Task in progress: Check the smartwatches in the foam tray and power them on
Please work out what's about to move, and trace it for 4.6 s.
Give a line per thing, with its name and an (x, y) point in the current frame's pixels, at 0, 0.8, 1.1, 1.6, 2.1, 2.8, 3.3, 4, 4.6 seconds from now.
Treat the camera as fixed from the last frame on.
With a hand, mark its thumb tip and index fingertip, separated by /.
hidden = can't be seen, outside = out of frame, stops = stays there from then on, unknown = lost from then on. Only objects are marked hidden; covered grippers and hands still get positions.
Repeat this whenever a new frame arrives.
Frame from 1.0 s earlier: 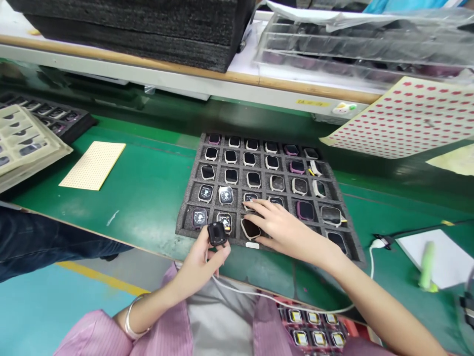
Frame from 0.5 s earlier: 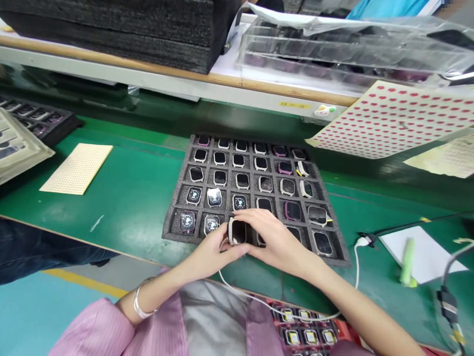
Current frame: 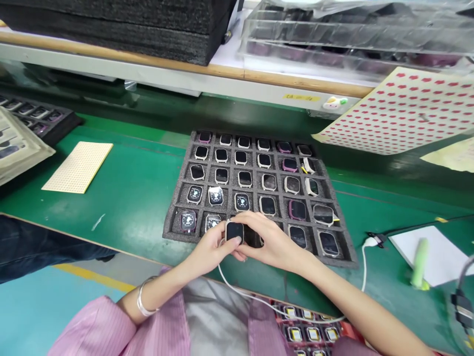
black charging puck with white cable: hidden hidden (227, 238) (249, 236) (246, 237) hidden hidden hidden (247, 238)
silver smartwatch: (235, 233) (235, 235) (243, 231) (250, 232) (258, 233) stops
silver smartwatch: hidden hidden (267, 236) (270, 236) (261, 242) (256, 240) (256, 240) (254, 240) (265, 240)
left hand: (245, 238)/(242, 233) (246, 237)/(242, 234) (246, 255)/(238, 240) (264, 252)/(257, 245) (269, 256)/(261, 239) (266, 244)/(259, 242) (266, 244)/(259, 242) (263, 245)/(258, 241) (269, 258)/(258, 244)
right hand: (236, 244)/(230, 224) (237, 244)/(229, 226) (241, 240)/(237, 222) (272, 242)/(267, 231) (265, 251)/(260, 232) (253, 251)/(253, 230) (253, 253)/(254, 230) (253, 252)/(252, 229) (264, 249)/(264, 228)

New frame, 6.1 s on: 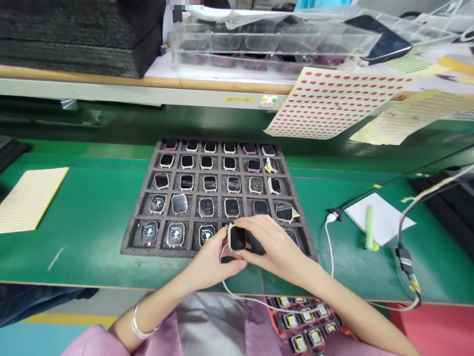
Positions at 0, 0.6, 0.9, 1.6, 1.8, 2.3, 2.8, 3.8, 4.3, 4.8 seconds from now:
black charging puck with white cable: hidden hidden hidden hidden hidden (234, 245) (248, 243) hidden hidden hidden
silver smartwatch: (237, 237) (234, 240) (236, 241) (238, 244) (239, 246) (270, 244) (270, 237) stops
silver smartwatch: (291, 238) (291, 238) (291, 238) (291, 238) (291, 238) (297, 242) (301, 244) (255, 247) (256, 250) (257, 254)
left hand: (249, 260)/(247, 235) (247, 244)/(244, 238) (246, 243)/(243, 239) (245, 245)/(241, 244) (246, 246)/(242, 244) (257, 270)/(245, 255) (271, 269)/(264, 253) (262, 250)/(259, 246) (260, 253)/(260, 245) (261, 256)/(259, 247)
right hand: (237, 248)/(233, 229) (238, 248)/(233, 230) (237, 251)/(234, 232) (237, 256)/(234, 234) (237, 255)/(234, 235) (270, 252)/(264, 230) (292, 250)/(289, 233) (251, 258)/(247, 236) (251, 262)/(247, 237) (252, 266)/(248, 239)

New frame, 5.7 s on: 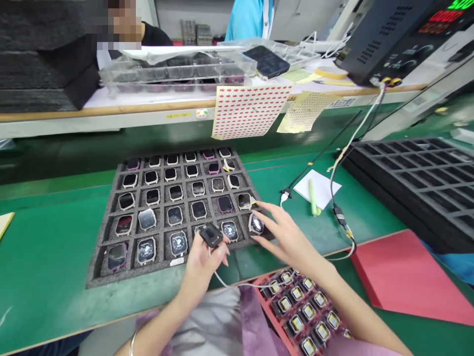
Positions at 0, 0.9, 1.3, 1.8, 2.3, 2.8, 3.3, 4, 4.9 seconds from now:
black charging puck with white cable: (211, 235) (260, 201) (285, 185) stops
silver smartwatch: (257, 224) (250, 206) stops
purple smartwatch: (117, 256) (117, 256) (117, 256) (121, 243) (136, 223) (144, 228) (144, 230) stops
silver smartwatch: (146, 250) (146, 250) (146, 250) (154, 235) (160, 217) (160, 215) (158, 213) (163, 222) (165, 224)
left hand: (224, 242)/(222, 234) (118, 243)/(107, 231) (130, 239)/(127, 232) (132, 236)/(136, 236) (152, 219)/(155, 210) (161, 227)/(157, 216) (162, 230)/(157, 216) (166, 232)/(163, 218) (165, 232)/(161, 221)
right hand: (255, 234)/(249, 215) (263, 194)/(263, 189) (174, 233)/(166, 232) (161, 238)/(159, 223) (166, 218)/(176, 214) (171, 216)/(165, 203) (172, 214)/(165, 201) (173, 226)/(164, 215) (172, 228)/(164, 217)

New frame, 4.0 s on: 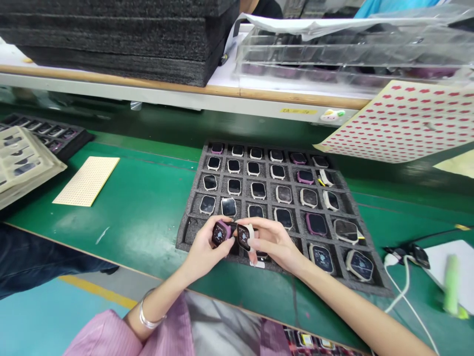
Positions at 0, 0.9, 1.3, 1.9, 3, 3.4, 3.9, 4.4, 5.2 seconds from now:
silver smartwatch: (293, 247) (293, 247) (293, 247) (293, 247) hidden hidden hidden (286, 249) (270, 259)
purple smartwatch: (221, 233) (219, 234) (219, 233) (219, 230) (221, 233) (212, 231) (205, 230) (199, 227) (181, 228)
silver smartwatch: (245, 236) (244, 238) (244, 237) (245, 234) (248, 234) (240, 232) (225, 241) stops
left hand: (231, 239)/(230, 222) (230, 239)/(228, 224) (231, 238)/(227, 222) (234, 239)/(227, 216) (224, 236)/(227, 218) (217, 235)/(218, 214) (211, 226)/(212, 214) (212, 241)/(206, 212) (226, 243)/(223, 221)
right hand: (248, 242)/(237, 223) (246, 243)/(236, 224) (246, 243)/(236, 223) (250, 239)/(238, 215) (246, 234)/(239, 213) (239, 246)/(234, 215) (251, 243)/(244, 218) (295, 250)/(288, 242) (267, 255)/(268, 247)

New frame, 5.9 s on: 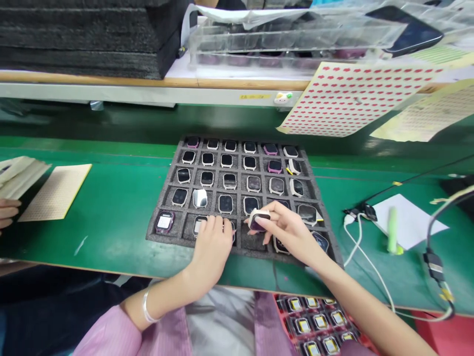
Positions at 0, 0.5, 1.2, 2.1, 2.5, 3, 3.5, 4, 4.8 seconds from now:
silver smartwatch: (229, 231) (238, 224) (237, 228) (234, 228) (234, 230) (234, 231) (234, 231) (233, 233) (235, 226)
silver smartwatch: (259, 221) (267, 208) (266, 220) (262, 221) (263, 224) (261, 228) (261, 231) (262, 233) (262, 225)
left hand: (229, 229)/(226, 229) (237, 217)/(238, 215) (242, 234)/(241, 215) (240, 234)/(236, 212) (238, 237)/(238, 219) (238, 239)/(238, 222) (237, 238)/(239, 222) (237, 238)/(238, 221) (230, 230)/(232, 209)
right hand: (257, 217)/(259, 217) (272, 207)/(259, 191) (271, 218)/(255, 203) (266, 224)/(254, 208) (266, 228)/(256, 210) (263, 232)/(253, 216) (262, 235)/(252, 219) (263, 236)/(252, 220) (264, 227)/(252, 207)

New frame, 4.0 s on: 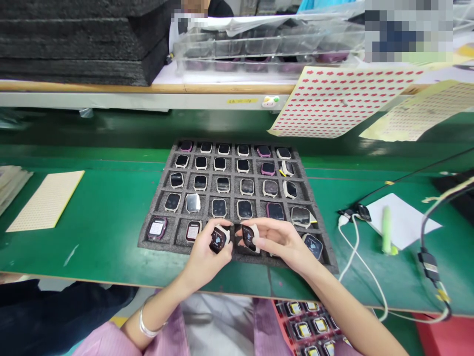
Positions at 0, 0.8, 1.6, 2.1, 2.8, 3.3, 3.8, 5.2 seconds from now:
left hand: (229, 242)/(229, 225) (221, 234)/(224, 212) (231, 241)/(229, 224) (231, 245)/(230, 228) (228, 246)/(228, 232) (230, 244)/(229, 228) (228, 243)/(227, 228) (228, 237)/(228, 216)
right hand: (253, 240)/(243, 223) (255, 231)/(243, 210) (252, 233)/(242, 212) (254, 242)/(244, 223) (254, 248)/(245, 227) (254, 246)/(246, 225) (253, 245)/(246, 225) (248, 232)/(240, 212)

